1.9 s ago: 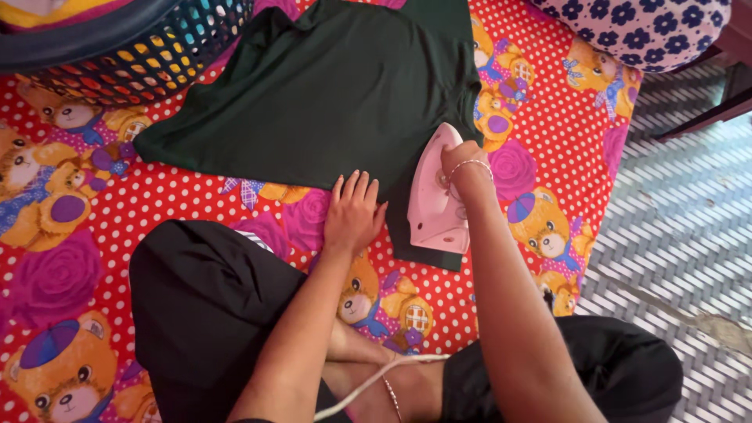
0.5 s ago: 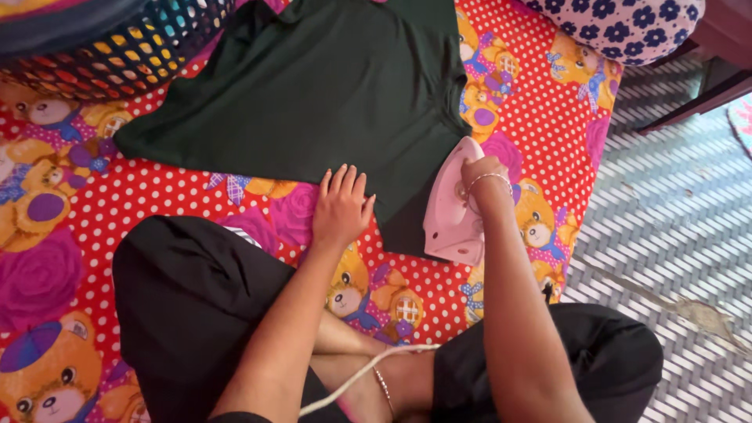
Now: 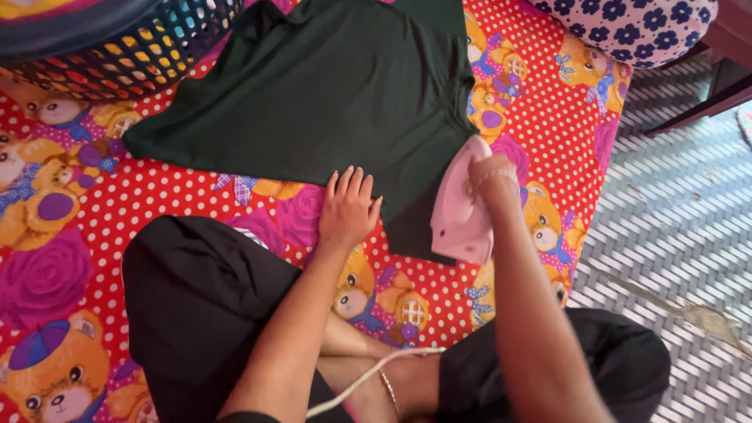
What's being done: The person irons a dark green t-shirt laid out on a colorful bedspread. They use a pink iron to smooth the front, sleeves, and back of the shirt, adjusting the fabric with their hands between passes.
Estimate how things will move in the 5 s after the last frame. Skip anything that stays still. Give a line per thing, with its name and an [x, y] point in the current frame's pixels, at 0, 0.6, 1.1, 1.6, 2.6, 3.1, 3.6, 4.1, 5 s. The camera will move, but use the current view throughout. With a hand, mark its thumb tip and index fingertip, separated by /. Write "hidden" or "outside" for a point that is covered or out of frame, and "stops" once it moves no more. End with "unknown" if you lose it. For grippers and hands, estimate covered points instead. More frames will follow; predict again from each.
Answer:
pink iron: [464, 203] [455, 241] [448, 242] [433, 222] [431, 261] [423, 228] [437, 222] [454, 255] [470, 199]
right hand: [473, 153]/[486, 172] [453, 201]/[467, 219] [438, 207]/[456, 220] [418, 182]/[438, 195] [419, 224]/[440, 227] [418, 185]/[435, 200] [442, 176]/[457, 190] [461, 212]/[479, 227] [479, 147]/[488, 168]

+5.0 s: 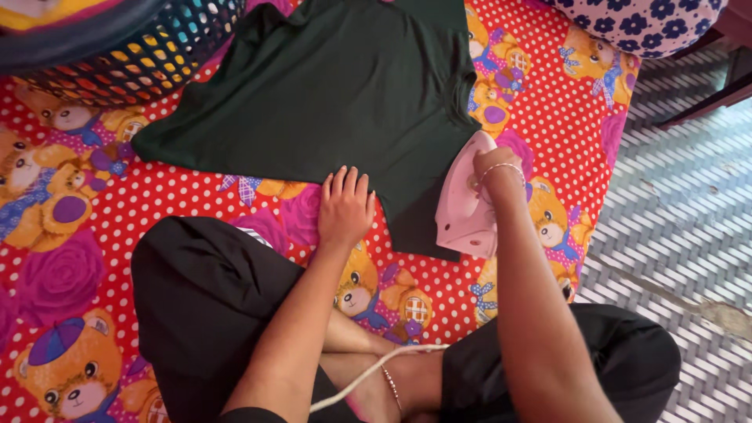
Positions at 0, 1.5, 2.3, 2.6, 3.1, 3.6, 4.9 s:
pink iron: [469, 200] [447, 191] [436, 194] [425, 216] [436, 203] [452, 193] [459, 227]
right hand: [477, 148]/[486, 168] [451, 142]/[467, 154] [441, 151]/[455, 158] [429, 179]/[442, 185] [443, 166]/[454, 174] [461, 154]/[469, 164] [468, 189]/[475, 203]

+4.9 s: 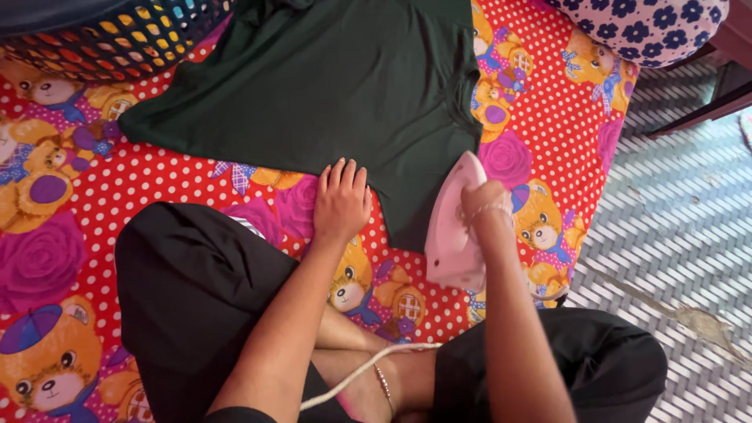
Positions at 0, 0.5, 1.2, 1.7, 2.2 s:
pink iron: [458, 226] [443, 249] [421, 245] [414, 209] [441, 212]
right hand: [470, 187]/[476, 202] [446, 215]/[457, 227] [419, 208]/[436, 216] [411, 170]/[429, 179] [449, 168]/[462, 180]

